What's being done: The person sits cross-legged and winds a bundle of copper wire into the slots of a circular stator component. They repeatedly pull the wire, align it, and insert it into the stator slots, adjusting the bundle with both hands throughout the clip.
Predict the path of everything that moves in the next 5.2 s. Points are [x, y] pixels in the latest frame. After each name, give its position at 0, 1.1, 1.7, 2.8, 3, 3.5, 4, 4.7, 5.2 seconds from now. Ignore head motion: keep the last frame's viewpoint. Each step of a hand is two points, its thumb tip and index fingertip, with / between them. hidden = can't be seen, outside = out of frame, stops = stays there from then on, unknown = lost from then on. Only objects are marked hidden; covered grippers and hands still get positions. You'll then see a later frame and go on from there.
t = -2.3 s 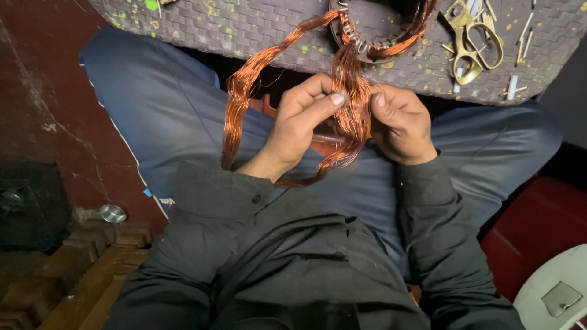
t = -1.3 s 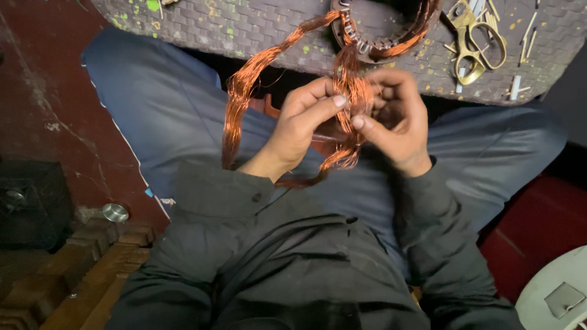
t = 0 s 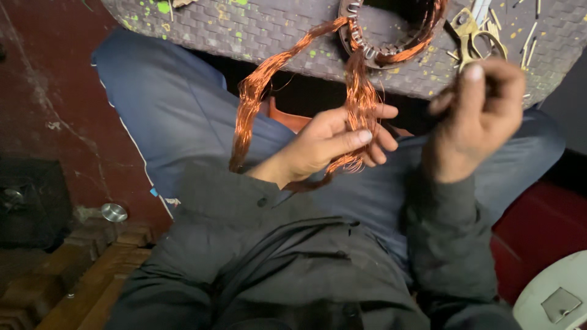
looped bundle of copper wire: [361, 115] [369, 117] [368, 116] [336, 115] [336, 112] [321, 131] [330, 129] [339, 136] [338, 136]
left hand: [366, 133]/[392, 112] [362, 143]/[391, 119] [362, 143]/[391, 117] [329, 158]/[325, 175] [323, 157]/[325, 162] [319, 153]/[328, 162] [319, 162]/[335, 168] [321, 187]/[321, 167] [304, 134]/[316, 114]
right hand: [473, 67]/[467, 74] [402, 102]/[386, 105] [410, 101]/[394, 106] [335, 136]/[306, 140] [324, 129]/[305, 143] [324, 101]/[312, 118] [355, 54]/[333, 70] [352, 85]/[330, 91] [330, 147]/[310, 155]

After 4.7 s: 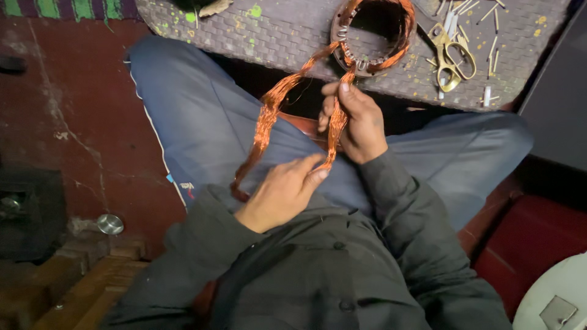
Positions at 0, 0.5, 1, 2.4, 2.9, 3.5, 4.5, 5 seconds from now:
looped bundle of copper wire: [337, 128] [336, 129] [338, 127] [335, 152] [332, 154] [326, 147] [334, 140] [335, 143]
left hand: [323, 171]/[322, 156] [307, 122]/[316, 105] [311, 110]/[318, 88] [313, 207]/[307, 156] [309, 216]/[306, 162] [300, 197]/[294, 158] [321, 184]/[319, 170] [315, 185]/[315, 173]
right hand: [345, 85]/[326, 92] [329, 139]/[311, 148] [331, 139]/[318, 158] [349, 173]/[345, 171] [337, 207]/[334, 212] [355, 166]/[350, 172] [350, 129]/[349, 136] [355, 140]/[351, 142]

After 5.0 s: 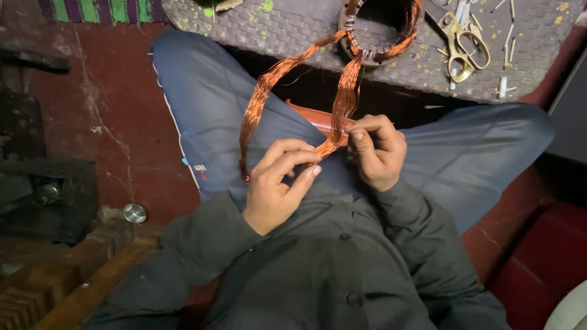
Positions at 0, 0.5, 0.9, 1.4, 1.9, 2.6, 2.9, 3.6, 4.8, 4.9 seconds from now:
looped bundle of copper wire: [337, 130] [338, 130] [339, 127] [329, 142] [325, 150] [324, 148] [325, 147] [322, 148] [319, 163] [316, 163]
left hand: [315, 169]/[315, 157] [314, 173]/[321, 144] [316, 174]/[321, 160] [254, 178]/[263, 172] [254, 169]/[262, 160] [290, 201]/[290, 182] [291, 194]/[293, 184] [283, 187]/[287, 181] [298, 201]/[287, 182] [302, 202]/[287, 184]
right hand: [356, 128]/[353, 131] [342, 136]/[343, 131] [330, 147]/[333, 142] [335, 156]/[347, 145] [294, 196]/[305, 174] [302, 193]/[306, 179] [301, 193]/[303, 181] [293, 187]/[303, 172] [280, 307]/[280, 300] outside

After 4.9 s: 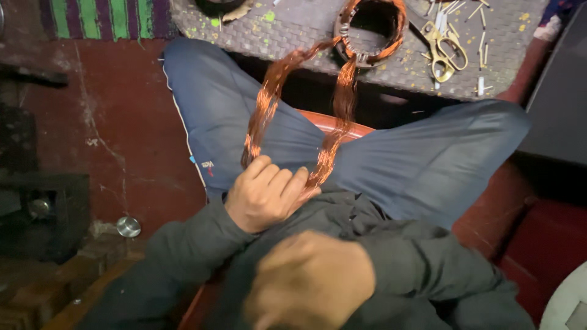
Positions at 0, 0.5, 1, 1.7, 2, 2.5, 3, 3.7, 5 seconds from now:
looped bundle of copper wire: [332, 143] [332, 143] [326, 129] [331, 141] [337, 147] [346, 153] [342, 152] [337, 148] [349, 155]
left hand: [315, 187]/[302, 168] [303, 220]/[299, 173] [223, 172]/[242, 151] [205, 211]/[239, 201] [265, 232]/[271, 233] [277, 183]/[283, 185] [248, 169]/[261, 185] [251, 183]/[235, 150] [274, 182]/[283, 173]
right hand: [274, 318]/[268, 306] outside/[209, 328] [259, 200]/[275, 148] [255, 213]/[258, 174] [270, 204]/[264, 191] [284, 233]/[267, 232] [296, 219]/[277, 205] [289, 214]/[268, 201] [297, 241]/[302, 239]

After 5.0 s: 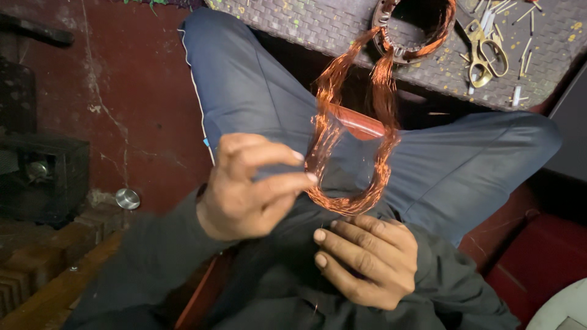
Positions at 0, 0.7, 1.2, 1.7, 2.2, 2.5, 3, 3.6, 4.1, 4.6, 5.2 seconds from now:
looped bundle of copper wire: [383, 160] [379, 159] [387, 146] [386, 137] [388, 133] [390, 136] [389, 143] [369, 145] [376, 117] [362, 147] [352, 116]
left hand: [296, 181]/[309, 174] [330, 218]/[335, 180] [318, 227]/[341, 166] [285, 177]/[280, 169] [325, 191]/[341, 183] [316, 197]/[341, 183] [301, 196]/[312, 190] [2, 82]/[17, 78] [95, 96]/[78, 82] [76, 113]/[65, 109] [29, 133]/[30, 129]
right hand: [319, 248]/[325, 247] [338, 235]/[345, 230] [332, 212]/[332, 204] [375, 179]/[378, 172] [377, 178]/[381, 175] [378, 195]/[379, 183] [362, 206]/[362, 197] [306, 222]/[293, 201] [330, 163]/[320, 152] [325, 215]/[309, 195] [338, 147]/[326, 128]

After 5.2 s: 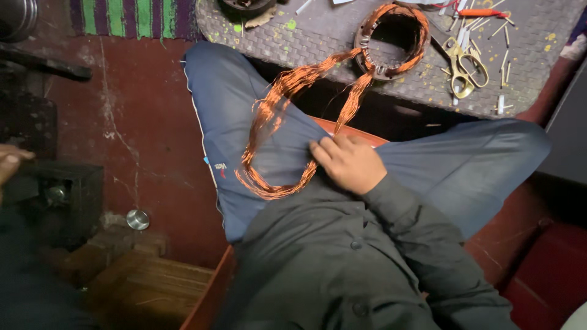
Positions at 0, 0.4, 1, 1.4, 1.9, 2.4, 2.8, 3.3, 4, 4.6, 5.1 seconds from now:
looped bundle of copper wire: [339, 128] [337, 126] [341, 126] [327, 142] [320, 138] [309, 136] [329, 129] [340, 128] [396, 134] [385, 124] [375, 125]
right hand: [326, 157]/[314, 140] [326, 159]/[312, 141] [330, 149]/[317, 131] [308, 184]/[287, 171] [292, 178]/[271, 164] [286, 177]/[259, 163] [298, 180]/[282, 168] [303, 186]/[290, 171] [432, 68]/[442, 52] [378, 69]/[374, 62] [363, 85]/[364, 73]

